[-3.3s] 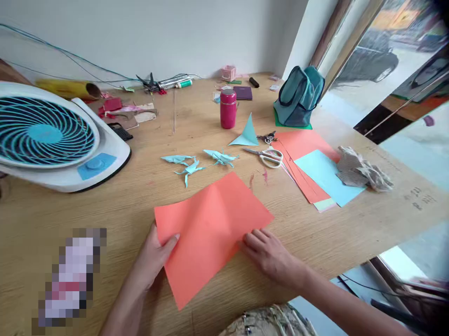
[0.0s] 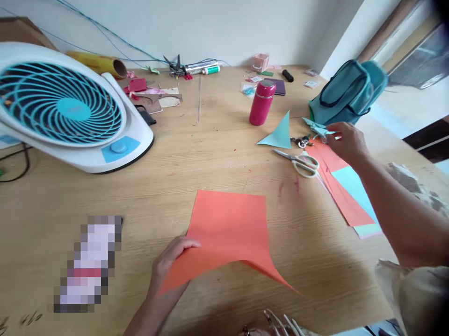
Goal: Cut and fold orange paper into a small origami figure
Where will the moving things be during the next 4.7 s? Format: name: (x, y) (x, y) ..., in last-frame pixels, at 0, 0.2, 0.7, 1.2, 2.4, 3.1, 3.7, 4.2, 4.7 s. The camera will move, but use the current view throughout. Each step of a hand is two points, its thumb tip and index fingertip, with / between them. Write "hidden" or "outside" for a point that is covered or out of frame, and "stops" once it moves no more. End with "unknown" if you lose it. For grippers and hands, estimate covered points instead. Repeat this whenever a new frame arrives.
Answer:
orange paper sheet: (228, 241) (223, 235) (229, 232) (231, 231) (231, 234) (231, 255) (232, 224) (246, 256) (253, 267)
bunch of light blue origami figures: (320, 130) (328, 137) stops
left hand: (194, 255)/(199, 251) (188, 254)/(193, 251) (201, 260)/(204, 258) (196, 250)/(194, 242) (220, 215)/(220, 209) (224, 224)/(222, 228) (210, 203)/(205, 205) (195, 209)/(215, 195) (204, 267)/(223, 252)
right hand: (327, 136)/(323, 129) (292, 176)/(284, 168) (275, 252)/(266, 248) (263, 238)/(271, 240) (265, 234)/(264, 217) (266, 232)/(265, 215) (270, 263)/(271, 218) (287, 252)/(278, 227) (317, 275)/(291, 257)

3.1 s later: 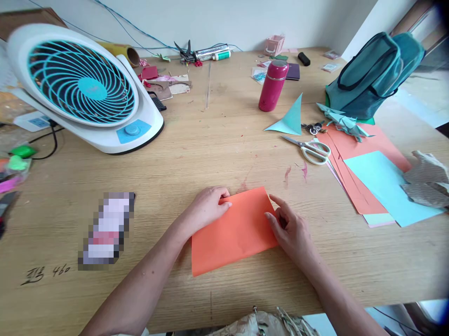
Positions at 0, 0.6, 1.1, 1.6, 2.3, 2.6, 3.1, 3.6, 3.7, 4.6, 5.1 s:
orange paper sheet: (233, 231) (235, 199) (247, 231) (253, 241) (249, 237) (241, 233) (243, 230) (242, 230) (243, 231) (245, 266) (247, 242)
left hand: (228, 203)/(226, 206) (214, 176)/(210, 179) (200, 183)/(219, 170) (207, 238)/(225, 224) (207, 251)/(209, 251) (205, 234)/(203, 216) (235, 191)/(225, 206) (233, 190)/(237, 192) (237, 195)/(239, 196) (233, 242)/(234, 229) (238, 217)/(232, 224)
right hand: (269, 213)/(269, 198) (271, 238)/(275, 198) (288, 230)/(282, 210) (318, 252)/(292, 237) (285, 266)/(278, 254) (280, 238)/(281, 218) (282, 240)/(276, 227) (285, 241)/(278, 230) (285, 242)/(278, 231) (288, 254)/(282, 242) (280, 214)/(275, 197)

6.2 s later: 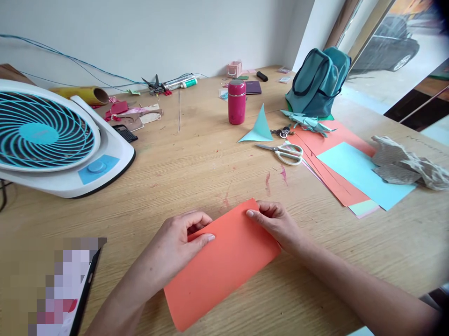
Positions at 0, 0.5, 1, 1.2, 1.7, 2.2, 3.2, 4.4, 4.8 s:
orange paper sheet: (221, 263) (219, 264) (219, 264) (219, 264) (219, 263) (220, 263) (229, 232) (231, 226) (232, 225)
left hand: (213, 235)/(213, 240) (213, 227)/(208, 242) (213, 229)/(207, 242) (214, 228)/(209, 241) (212, 229)/(210, 242) (211, 228)/(209, 241) (190, 218)/(185, 225) (189, 205)/(181, 218) (190, 208)/(189, 209)
right hand: (247, 213)/(246, 222) (246, 213)/(243, 223) (247, 211)/(246, 221) (247, 210)/(247, 221) (247, 212)/(246, 222) (248, 210)/(247, 222) (263, 198)/(262, 200) (265, 196)/(262, 194) (265, 195)/(265, 197)

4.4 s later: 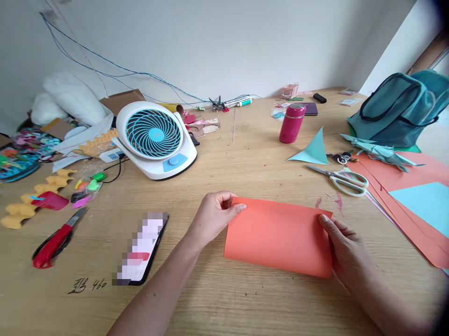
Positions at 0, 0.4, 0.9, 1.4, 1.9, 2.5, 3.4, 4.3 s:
orange paper sheet: (279, 236) (280, 236) (283, 234) (282, 233) (282, 232) (282, 234) (281, 235) (276, 265)
left hand: (247, 205)/(237, 214) (246, 208)/(243, 209) (248, 201)/(230, 210) (247, 201)/(230, 210) (247, 201)/(232, 210) (248, 201)/(229, 210) (246, 203)/(240, 211) (229, 235)/(229, 239)
right hand: (318, 218)/(312, 215) (319, 217)/(316, 219) (324, 217)/(320, 217) (323, 217)/(320, 215) (324, 217)/(322, 216) (321, 216)/(318, 216) (322, 217)/(318, 218) (300, 238)/(301, 240)

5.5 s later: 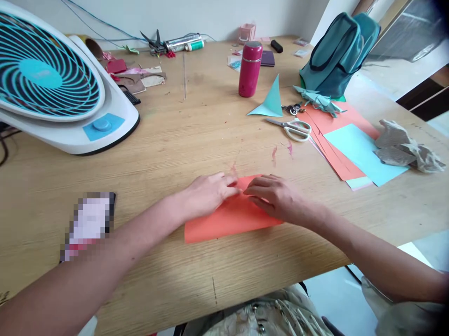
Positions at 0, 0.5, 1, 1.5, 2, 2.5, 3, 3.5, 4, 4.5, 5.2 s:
left hand: (227, 194)/(241, 195) (228, 208)/(239, 197) (229, 214)/(239, 194) (228, 223)/(240, 194) (228, 226)/(239, 194) (238, 234)/(241, 212) (248, 276)/(240, 232) (217, 281)/(200, 240) (232, 218)/(224, 194) (220, 213)/(218, 193) (219, 212)/(211, 191)
right hand: (249, 198)/(245, 199) (218, 300)/(209, 270) (244, 259)/(236, 232) (246, 260)/(237, 222) (275, 226)/(261, 201) (243, 198)/(227, 183) (247, 197)/(227, 184) (246, 196)/(226, 184) (242, 199)/(226, 184) (242, 215)/(242, 188) (289, 177)/(285, 169)

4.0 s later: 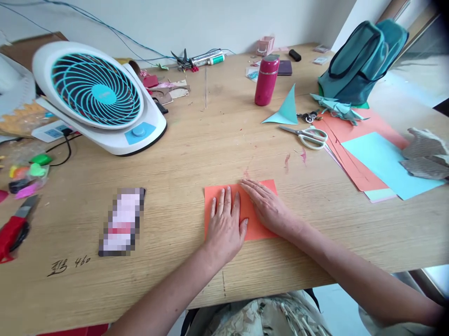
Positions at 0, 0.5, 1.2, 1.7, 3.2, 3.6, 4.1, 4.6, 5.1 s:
orange paper sheet: (242, 211) (238, 212) (244, 213) (239, 211) (244, 209) (217, 143) (221, 154) stops
white-handled scissors: (307, 135) (307, 135) (307, 135) (304, 132) (321, 162) (311, 214) (289, 224) (288, 217) (290, 219)
left hand: (244, 219)/(237, 196) (232, 213)/(231, 194) (231, 212)/(225, 192) (251, 226)/(258, 204) (237, 203)/(235, 197) (214, 154)/(213, 151) (213, 158)/(213, 154) stops
right hand: (253, 202)/(239, 186) (253, 217)/(254, 192) (302, 184)/(298, 176) (309, 138)/(303, 136) (320, 166)/(317, 165) (320, 213)/(282, 216) (298, 213)/(263, 234) (296, 205)/(262, 229) (297, 208)/(266, 232)

